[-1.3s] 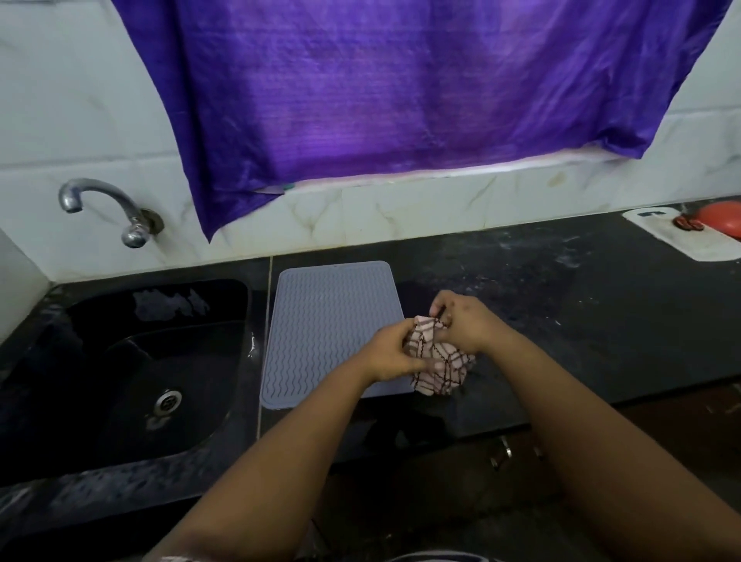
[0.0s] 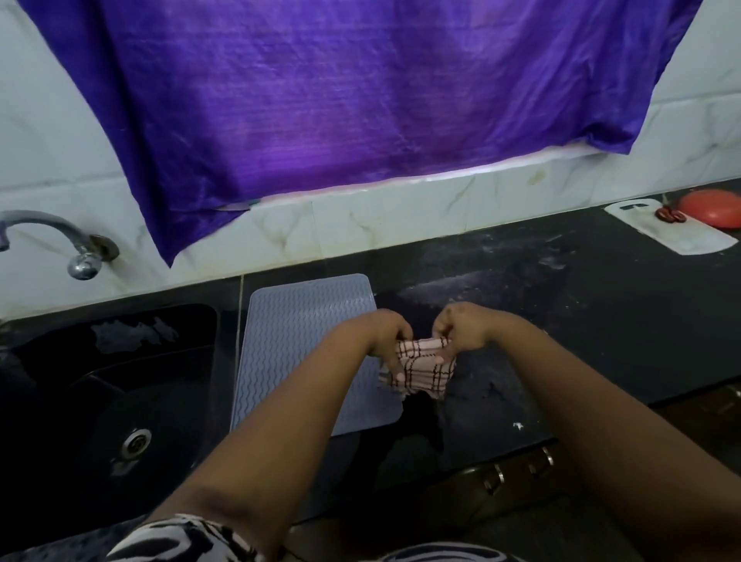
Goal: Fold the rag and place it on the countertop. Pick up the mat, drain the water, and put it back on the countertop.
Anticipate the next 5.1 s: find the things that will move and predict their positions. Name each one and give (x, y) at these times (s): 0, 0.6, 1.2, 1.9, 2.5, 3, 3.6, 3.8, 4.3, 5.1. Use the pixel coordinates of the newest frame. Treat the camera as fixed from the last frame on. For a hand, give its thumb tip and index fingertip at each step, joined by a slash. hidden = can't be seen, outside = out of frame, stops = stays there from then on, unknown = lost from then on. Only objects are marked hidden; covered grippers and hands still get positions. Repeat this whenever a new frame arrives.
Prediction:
pink plaid rag: (420, 366) (438, 294) (443, 335) (422, 326) (439, 326) stops
gray silicone drying mat: (310, 351) (310, 351) (310, 351) (310, 351) (310, 351) (318, 351) (308, 341) (307, 331) (301, 251) (292, 223)
left hand: (401, 375)/(405, 355) (422, 297)/(426, 293) (427, 319)/(428, 303) (395, 329)/(388, 302) (273, 448)/(256, 416) (257, 435)/(259, 423) (273, 414)/(261, 391) (263, 404)/(270, 390) (208, 215)/(222, 218) (187, 136)/(200, 137)
right hand: (439, 363)/(439, 352) (455, 296)/(447, 291) (457, 304)/(454, 299) (423, 321)/(419, 291) (331, 435)/(333, 392) (305, 448)/(323, 390) (357, 393)/(348, 383) (343, 376)/(349, 363) (325, 211)/(328, 201) (319, 120)/(306, 119)

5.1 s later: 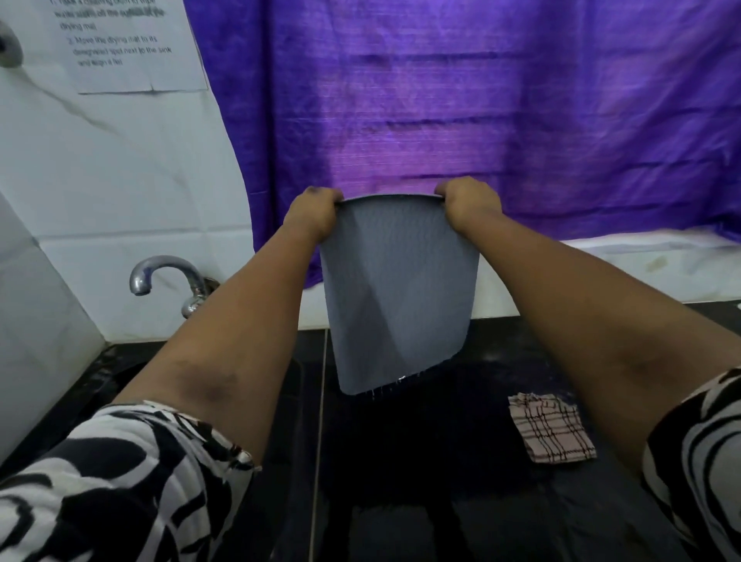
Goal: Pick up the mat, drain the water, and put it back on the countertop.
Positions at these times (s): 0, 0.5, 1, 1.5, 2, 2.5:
gray silicone drying mat: (398, 290) (395, 269) (404, 410) (418, 453) (424, 468) (424, 468)
left hand: (327, 205)/(335, 205) (321, 225)/(333, 222) (347, 497)/(359, 485) outside/(361, 518) outside/(359, 540) outside/(361, 540)
right hand: (457, 200)/(440, 196) (450, 218)/(439, 216) (481, 469)/(463, 449) (505, 546)/(478, 494) outside/(488, 515) outside/(485, 516)

